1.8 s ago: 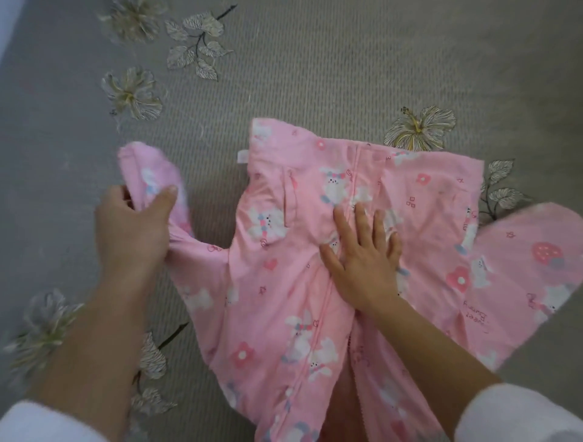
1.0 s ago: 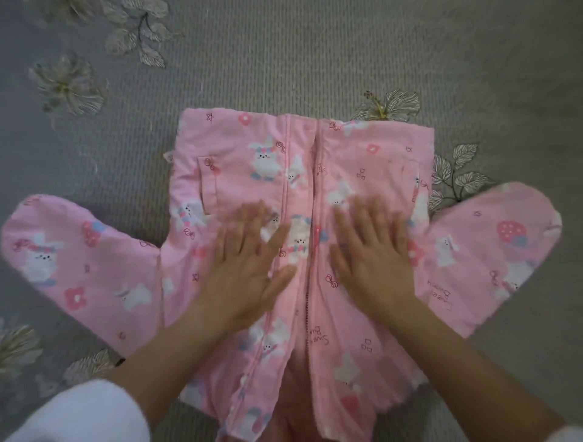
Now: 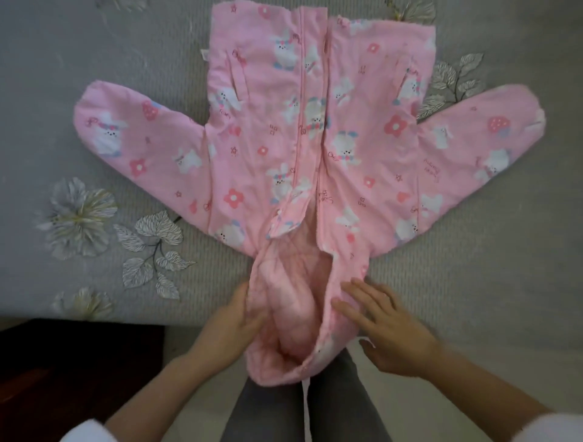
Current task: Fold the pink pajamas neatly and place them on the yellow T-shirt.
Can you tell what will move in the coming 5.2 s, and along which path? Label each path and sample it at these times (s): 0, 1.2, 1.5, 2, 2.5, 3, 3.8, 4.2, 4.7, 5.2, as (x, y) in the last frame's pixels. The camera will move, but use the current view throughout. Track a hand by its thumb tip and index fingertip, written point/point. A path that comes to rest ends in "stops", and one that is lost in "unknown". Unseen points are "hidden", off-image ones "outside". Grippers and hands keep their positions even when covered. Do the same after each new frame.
pink bunny-print hooded pajama top: (314, 150) (318, 129) (316, 132) (315, 127) (308, 128) (308, 128) (310, 126) (306, 125) (301, 129) (313, 132)
left hand: (269, 313)/(259, 284) (337, 135)/(338, 98) (343, 150)/(318, 104) (343, 156)/(318, 110) (335, 154)/(318, 107) (338, 156)/(318, 112) (340, 154)/(317, 111) (277, 144)/(281, 126) (142, 146)/(131, 149) (304, 114)/(300, 78)
right hand: (368, 352)/(336, 298) (336, 145)/(333, 113) (467, 162)/(495, 164) (464, 129)/(514, 98) (393, 38)/(392, 47) (488, 165)/(512, 186) (349, 92)/(352, 76) (309, 129)/(308, 94) (306, 129)/(307, 96) (309, 129)/(317, 82)

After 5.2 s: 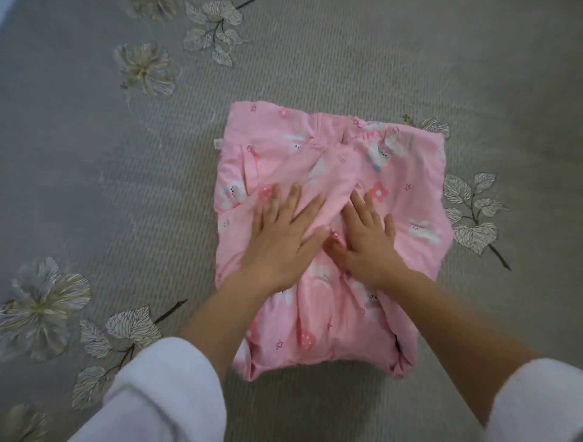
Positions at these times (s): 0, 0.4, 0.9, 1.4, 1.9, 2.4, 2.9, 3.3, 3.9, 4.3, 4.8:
pink bunny-print hooded pajama top: (328, 242) (326, 237) (333, 243) (342, 272) (350, 378) (354, 354) (339, 342) (332, 345) outside outside hidden
left hand: (322, 224)/(321, 188) (321, 226)/(318, 195) (192, 326)/(230, 279) (257, 355)/(270, 293) (258, 382)/(263, 359) (338, 330)/(330, 276) (321, 327)/(309, 284) (258, 313)/(207, 281) (330, 421)/(289, 340) outside unknown
right hand: (324, 236)/(336, 190) (354, 238)/(355, 205) (423, 357)/(413, 305) (423, 348)/(411, 328) (446, 384)/(432, 372) (410, 319)/(412, 281) (385, 304)/(387, 271) (405, 311)/(455, 293) outside outside unknown

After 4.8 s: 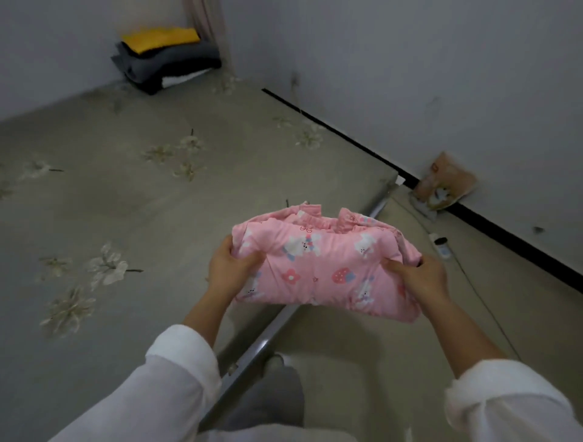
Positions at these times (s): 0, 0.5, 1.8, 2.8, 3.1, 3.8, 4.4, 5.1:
pink bunny-print hooded pajama top: (321, 264) (387, 166) (408, 49) (292, 0) outside outside (159, 23) (163, 37)
left hand: (263, 252)/(249, 239) (344, 155)/(333, 148) (387, 52)/(375, 53) (279, 3)/(269, 5) (237, 2)/(228, 3) outside (143, 21)/(132, 19) (151, 32)/(139, 35)
right hand: (381, 260)/(395, 262) (436, 168)/(447, 175) (431, 39)/(435, 39) outside outside outside (167, 11)/(160, 2) (172, 31)/(164, 31)

